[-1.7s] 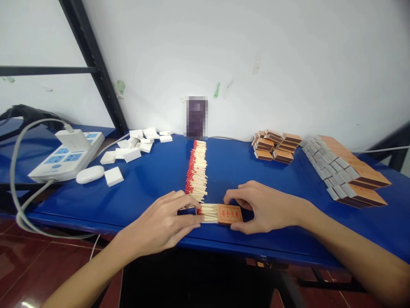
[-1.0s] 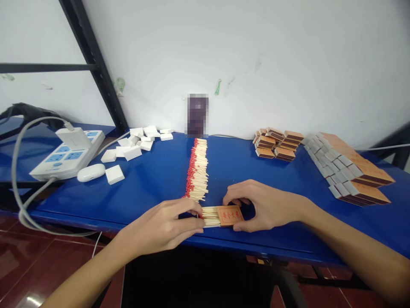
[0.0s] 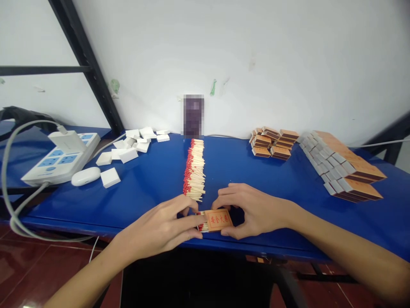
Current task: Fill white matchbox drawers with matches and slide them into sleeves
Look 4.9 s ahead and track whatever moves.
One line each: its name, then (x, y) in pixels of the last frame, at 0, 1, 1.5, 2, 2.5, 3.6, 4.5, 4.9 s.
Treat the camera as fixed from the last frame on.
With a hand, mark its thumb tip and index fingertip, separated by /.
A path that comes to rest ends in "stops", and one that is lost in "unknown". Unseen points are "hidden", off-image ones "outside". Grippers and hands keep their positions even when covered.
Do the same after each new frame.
orange matchbox sleeve: (219, 220) (241, 217) (380, 183) (370, 182) stops
white matchbox drawer full of matches: (204, 222) (226, 216) hidden hidden hidden hidden hidden hidden
white matchbox drawer: (110, 178) (110, 178) (110, 178) (110, 178) (109, 176) (174, 201) (222, 200) hidden
left hand: (198, 233)/(206, 220) (193, 226)/(179, 231) (180, 211)/(158, 224) (166, 192)/(149, 201) (121, 170)/(117, 169) (177, 213)/(183, 180) (156, 180)/(173, 190) (160, 180)/(172, 182)
right hand: (224, 236)/(217, 216) (247, 228)/(239, 205) (400, 193)/(391, 183) (376, 191)/(378, 183) (365, 201)/(380, 213) (247, 189)/(234, 174) (228, 207)/(217, 194) (193, 211)/(196, 209)

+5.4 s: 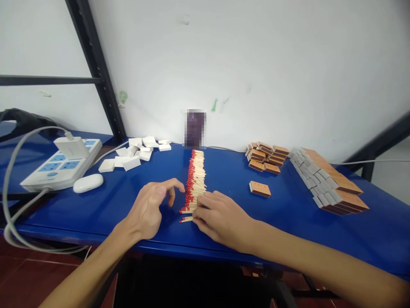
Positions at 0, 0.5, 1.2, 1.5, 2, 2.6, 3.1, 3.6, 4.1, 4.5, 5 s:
small bunch of red-tipped matches: (188, 220) (195, 224) (196, 228) (197, 227) (198, 228) (193, 225) (194, 227) (198, 227) (205, 227) stops
red-tipped match: hidden hidden hidden hidden hidden (189, 212) (187, 218) (183, 221) (184, 221) (184, 219) (213, 200)
left hand: (167, 185)/(185, 194) (176, 196)/(179, 203) (174, 205)/(182, 206) (177, 207)/(185, 211) (174, 199)/(180, 199) (180, 213)/(180, 214) (177, 218)/(176, 220) (173, 221)/(171, 223) (169, 223)/(170, 226) (172, 220)/(169, 224) (202, 204)/(201, 205)
right hand: (194, 219)/(198, 220) (202, 223)/(204, 223) (204, 226)/(205, 229) (205, 224)/(206, 230) (207, 227)/(209, 230) (202, 223)/(201, 226) (204, 223)/(205, 228) (210, 226)/(212, 231) (213, 221)/(217, 228) (232, 206)/(235, 210) (234, 199)/(238, 207)

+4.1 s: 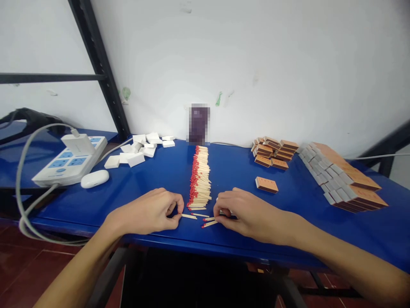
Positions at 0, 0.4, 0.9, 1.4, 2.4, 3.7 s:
red-tipped match: (188, 216) (189, 214) (218, 195) (219, 194) (227, 199) hidden
left hand: (174, 218)/(175, 220) (176, 215)/(174, 219) (207, 199)/(205, 200) (208, 198)/(209, 198) (220, 199)/(220, 199) (223, 200)/(221, 201)
right hand: (218, 216)/(222, 223) (238, 202)/(240, 205) (239, 195)/(244, 202) (235, 204)/(240, 209) (235, 201)/(240, 206) (235, 195)/(239, 201)

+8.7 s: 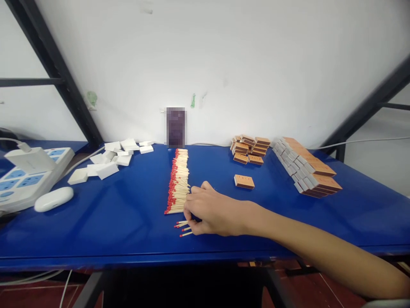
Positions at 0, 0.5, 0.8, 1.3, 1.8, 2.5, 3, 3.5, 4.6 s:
white matchbox drawer: hidden (208, 209) (208, 209) (208, 209) (209, 210) (202, 216) (186, 225) (180, 231) (173, 240)
small bunch of red-tipped matches: (183, 224) (198, 191) (207, 192) (208, 206) hidden hidden hidden hidden hidden
right hand: (192, 221)/(197, 225) (206, 195)/(210, 196) (215, 194)/(217, 196) (215, 207)/(216, 208) (218, 221)/(206, 203) (212, 229)/(201, 207) (197, 239)/(190, 237) (192, 235)/(182, 229) (180, 212)/(182, 216)

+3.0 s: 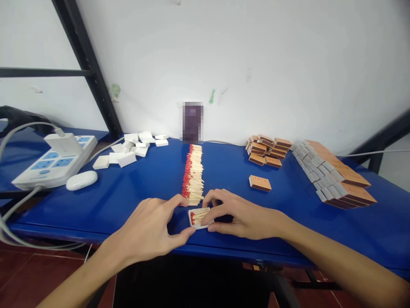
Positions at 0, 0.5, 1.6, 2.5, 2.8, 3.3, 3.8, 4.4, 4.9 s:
white matchbox drawer: (200, 218) (194, 223) (186, 231) (188, 227) (186, 232) stops
small bunch of red-tipped matches: hidden hidden hidden (187, 201) (189, 206) (195, 212) (198, 211) stops
left hand: (192, 227)/(187, 208) (185, 232)/(182, 219) (173, 241)/(173, 228) (176, 237)/(175, 222) (172, 243)/(172, 229) (171, 244)/(172, 228) (171, 245)/(181, 216) (175, 247)/(190, 206) (174, 249)/(191, 205)
right hand: (211, 232)/(203, 230) (206, 228)/(196, 221) (194, 206)/(195, 209) (196, 200)/(196, 204) (198, 206)/(199, 210) (205, 213)/(206, 215) (210, 209)/(211, 208) (204, 213)/(198, 208) (212, 209)/(208, 209)

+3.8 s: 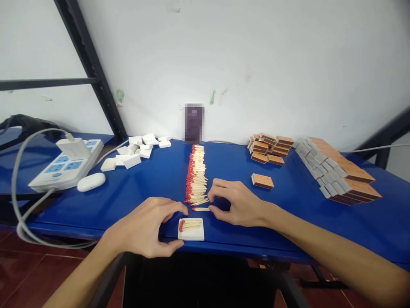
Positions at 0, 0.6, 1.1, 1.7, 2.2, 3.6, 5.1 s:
left hand: (176, 241)/(186, 214) (180, 243)/(194, 204) (180, 245)/(194, 203) (180, 243)/(193, 209) (181, 241)/(192, 216) (178, 242)/(186, 223) (180, 241)/(186, 221)
right hand: (213, 207)/(214, 205) (207, 210)/(201, 206) (215, 206)/(211, 206) (214, 205)/(214, 210) (210, 223)/(212, 219) (211, 212)/(211, 215) (209, 211)/(203, 212)

